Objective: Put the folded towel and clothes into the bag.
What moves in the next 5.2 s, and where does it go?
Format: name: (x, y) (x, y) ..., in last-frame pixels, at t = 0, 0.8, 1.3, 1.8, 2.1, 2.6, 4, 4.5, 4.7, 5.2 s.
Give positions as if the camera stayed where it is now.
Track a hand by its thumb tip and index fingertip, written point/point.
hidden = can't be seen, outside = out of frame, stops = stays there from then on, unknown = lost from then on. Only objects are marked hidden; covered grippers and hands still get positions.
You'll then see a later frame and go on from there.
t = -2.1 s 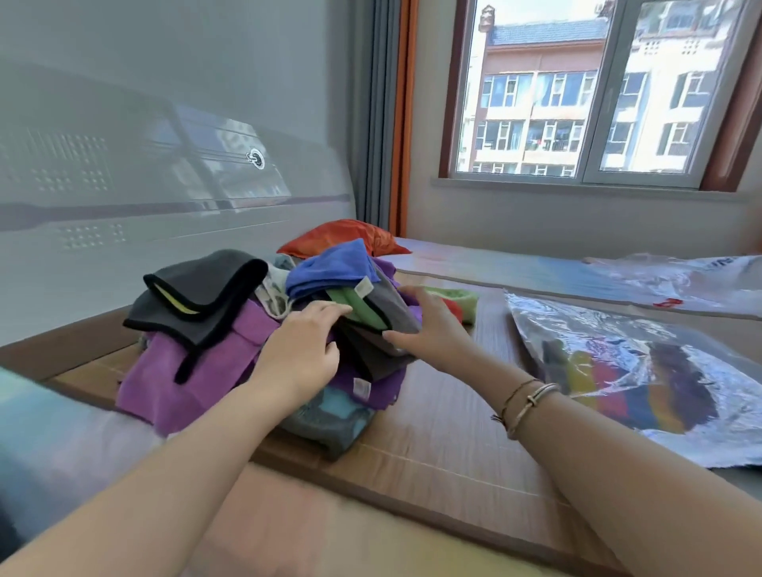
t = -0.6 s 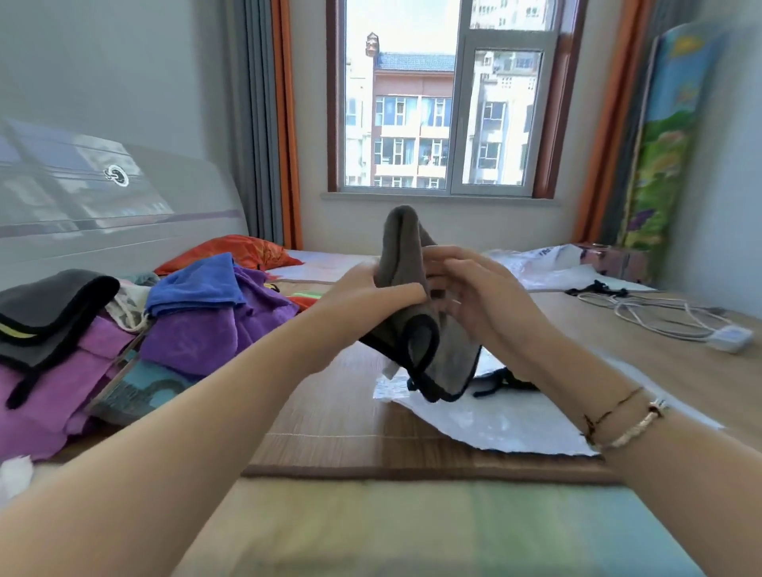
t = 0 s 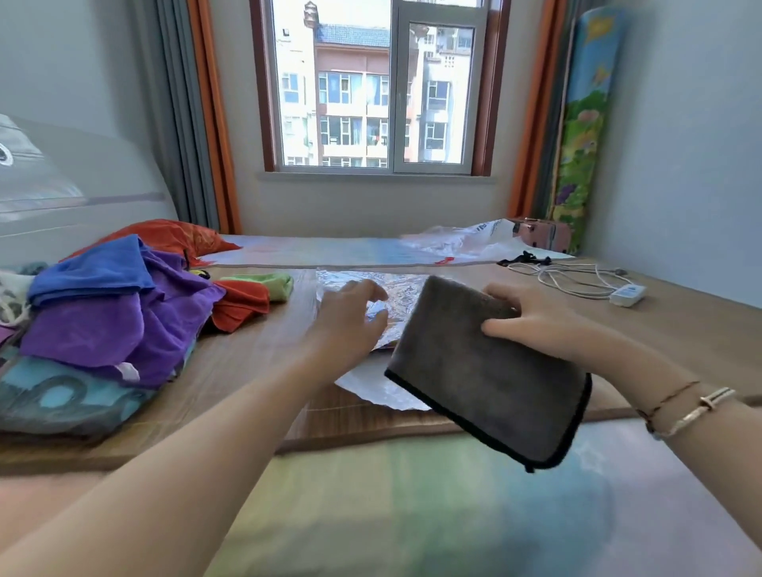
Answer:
gray towel with black trim: (486, 371) (382, 363) (399, 353) (366, 320) (369, 323) stops
blue towel: (93, 270) (93, 270) (93, 270) (93, 270) (93, 270) (93, 270) (142, 274) (203, 355) (190, 411) (196, 365)
clear plastic storage bag: (387, 327) (415, 317) (405, 323) (395, 329) (415, 331) (399, 325) stops
left hand: (387, 306)/(388, 294) (350, 327)/(361, 330) (338, 336)/(350, 328) (327, 331)/(341, 328) (333, 335)/(338, 327) (215, 357)/(230, 338) (77, 274)/(110, 298) (189, 308)/(147, 287) (206, 356)/(192, 323) (167, 321)/(185, 334)
right hand: (479, 326)/(477, 321) (403, 355)/(402, 337) (343, 365)/(357, 351) (340, 349)/(342, 351) (347, 366)/(345, 339) (260, 349)/(282, 364) (194, 220)/(178, 225) (263, 269)/(239, 318) (223, 321)/(200, 368) (208, 305)/(205, 299)

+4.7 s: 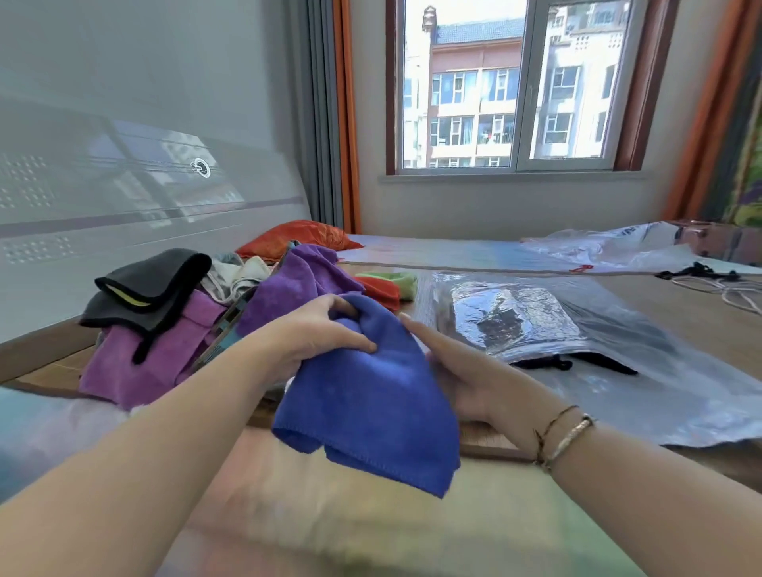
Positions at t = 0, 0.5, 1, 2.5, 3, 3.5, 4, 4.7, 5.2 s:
blue towel: (369, 399) (378, 358) (402, 383) (597, 474) (497, 359) (502, 347) (491, 347) stops
purple patterned towel: (298, 285) (298, 285) (298, 285) (298, 285) (298, 285) (298, 285) (298, 285) (270, 320) (271, 336)
clear plastic storage bag: (577, 351) (577, 351) (577, 351) (594, 349) (587, 352) (568, 348) (561, 344) (563, 336) (563, 336)
left hand: (383, 349)/(364, 317) (349, 313)/(360, 326) (370, 313)/(333, 300) (494, 344)/(489, 351) (474, 315)/(472, 323) (465, 328)/(464, 336) (461, 344)/(459, 344) (266, 365)/(265, 357) (285, 340)/(254, 333)
right hand: (396, 318)/(372, 359) (384, 301)/(386, 296) (409, 326)/(409, 314) (581, 411)/(581, 402) (499, 350)/(519, 325) (460, 358)/(462, 335) (471, 384)/(473, 376) (301, 320)/(330, 321) (332, 328)/(331, 324)

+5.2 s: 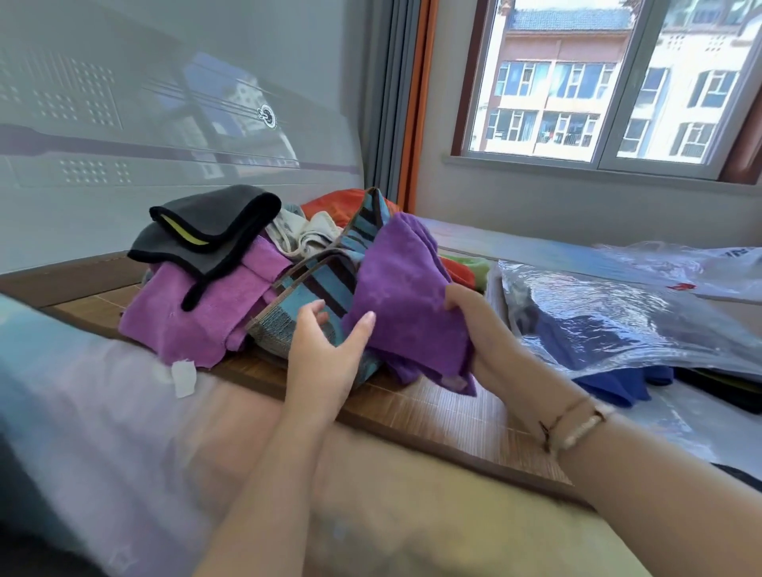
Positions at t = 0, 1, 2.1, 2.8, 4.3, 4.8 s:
purple patterned towel: (411, 300) (479, 418) (601, 404) (688, 438) outside outside
left hand: (372, 311)/(329, 296) (444, 352)/(453, 361) (625, 162)/(608, 165) (504, 349)/(499, 290) outside (669, 398)/(682, 335)
right hand: (433, 305)/(426, 300) (515, 434)/(479, 419) (596, 352)/(634, 373) outside outside outside

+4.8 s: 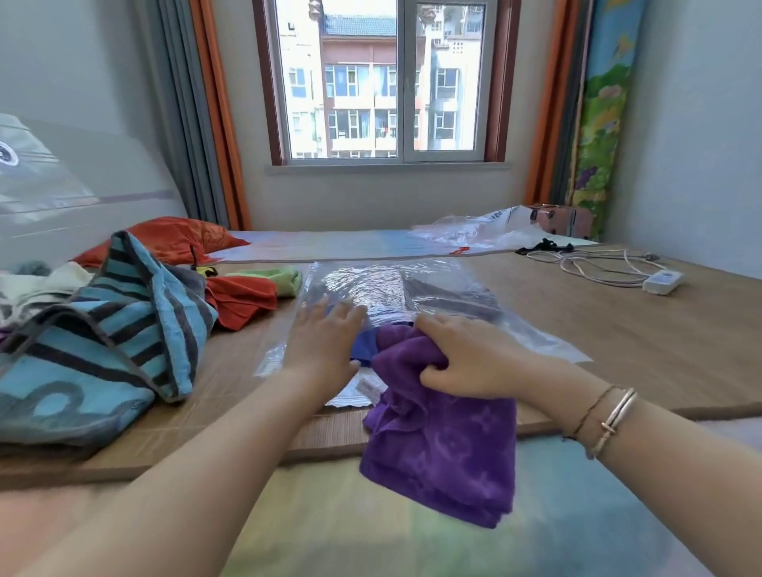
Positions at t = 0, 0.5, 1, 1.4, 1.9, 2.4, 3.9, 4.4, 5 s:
purple patterned towel: (441, 428) (389, 426) (356, 390) (344, 391) (353, 347) (349, 330) (314, 355) stops
blue and brown striped towel: (101, 351) (101, 351) (101, 351) (101, 351) (101, 351) (101, 351) (106, 349) (144, 354) (138, 420)
clear plastic storage bag: (417, 309) (440, 323) (432, 330) (428, 336) (442, 335) (428, 327) (417, 311) stops
left hand: (362, 355)/(365, 306) (343, 294)/(348, 308) (331, 306)/(334, 308) (276, 360)/(285, 344) (293, 302)/(300, 347) (277, 307)/(284, 340) (84, 395)/(19, 424) (56, 402)/(15, 413) outside
right hand: (421, 367)/(427, 343) (370, 361)/(361, 346) (356, 325)/(353, 321) (347, 331)/(357, 330) (304, 367)/(312, 334) (309, 327)/(314, 303) (179, 332)/(196, 319) (184, 272)/(169, 258) (159, 367)/(156, 332)

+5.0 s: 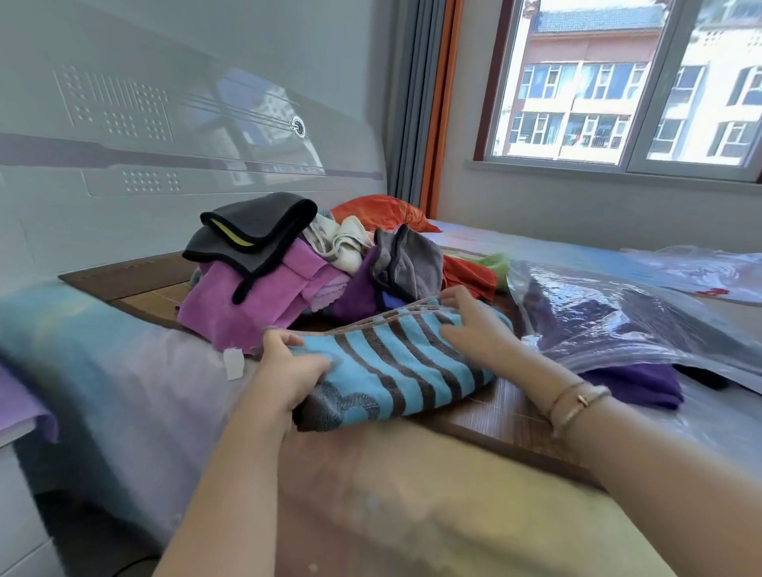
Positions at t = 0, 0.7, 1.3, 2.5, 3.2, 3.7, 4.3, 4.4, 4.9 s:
blue and brown striped towel: (393, 366) (438, 388) (452, 388) outside (752, 480) (760, 402) outside outside outside
clear plastic storage bag: (643, 345) (643, 345) (643, 345) (643, 345) (753, 384) (752, 394) (694, 382) (703, 381) (689, 375)
left hand: (324, 365)/(305, 339) (462, 315)/(402, 245) (423, 353)/(365, 363) (692, 317)/(636, 326) (715, 299)/(710, 302) (717, 306)/(712, 306) outside outside outside
right hand: (441, 327)/(438, 293) (472, 333)/(449, 345) (476, 348)/(460, 348) outside (726, 401)/(699, 350) (761, 340)/(754, 345) (731, 439)/(727, 381) (752, 423)/(727, 371) (735, 386)/(727, 381)

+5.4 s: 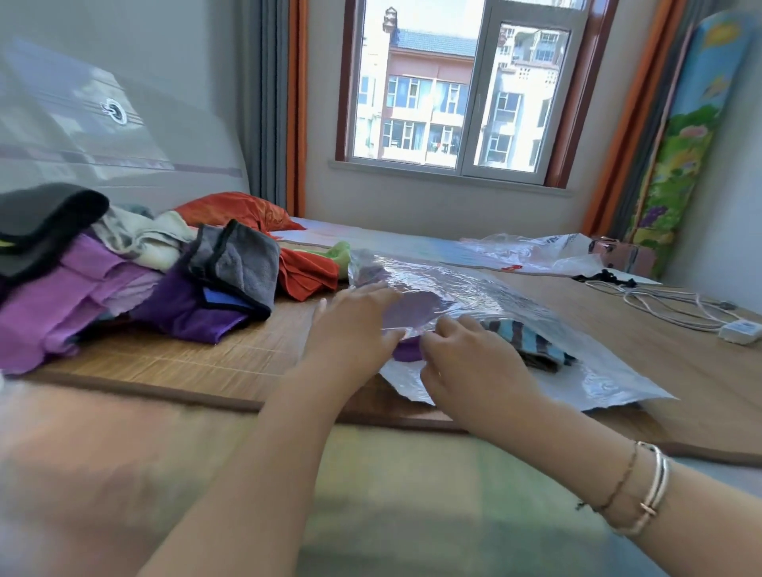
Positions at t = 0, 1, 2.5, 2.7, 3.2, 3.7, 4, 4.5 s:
gray and blue towel with black trim: (236, 269) (230, 267) (499, 443) (526, 430) (501, 414) (494, 361) (519, 336) (513, 333)
clear plastic storage bag: (494, 327) (494, 327) (494, 327) (494, 327) (494, 327) (477, 322) stops
left hand: (405, 326)/(405, 289) (159, 319)/(167, 306) (505, 369)/(489, 367) (468, 341)/(486, 372) (447, 348)/(454, 337) (476, 287)/(475, 318) (474, 281)/(475, 304) (460, 280)/(475, 294)
right hand: (434, 371)/(436, 367) (251, 283)/(260, 289) (510, 390)/(504, 387) (523, 369)/(519, 374) (502, 368)/(490, 355) (505, 331)/(504, 323) (463, 330)/(492, 296) (461, 323)/(479, 298)

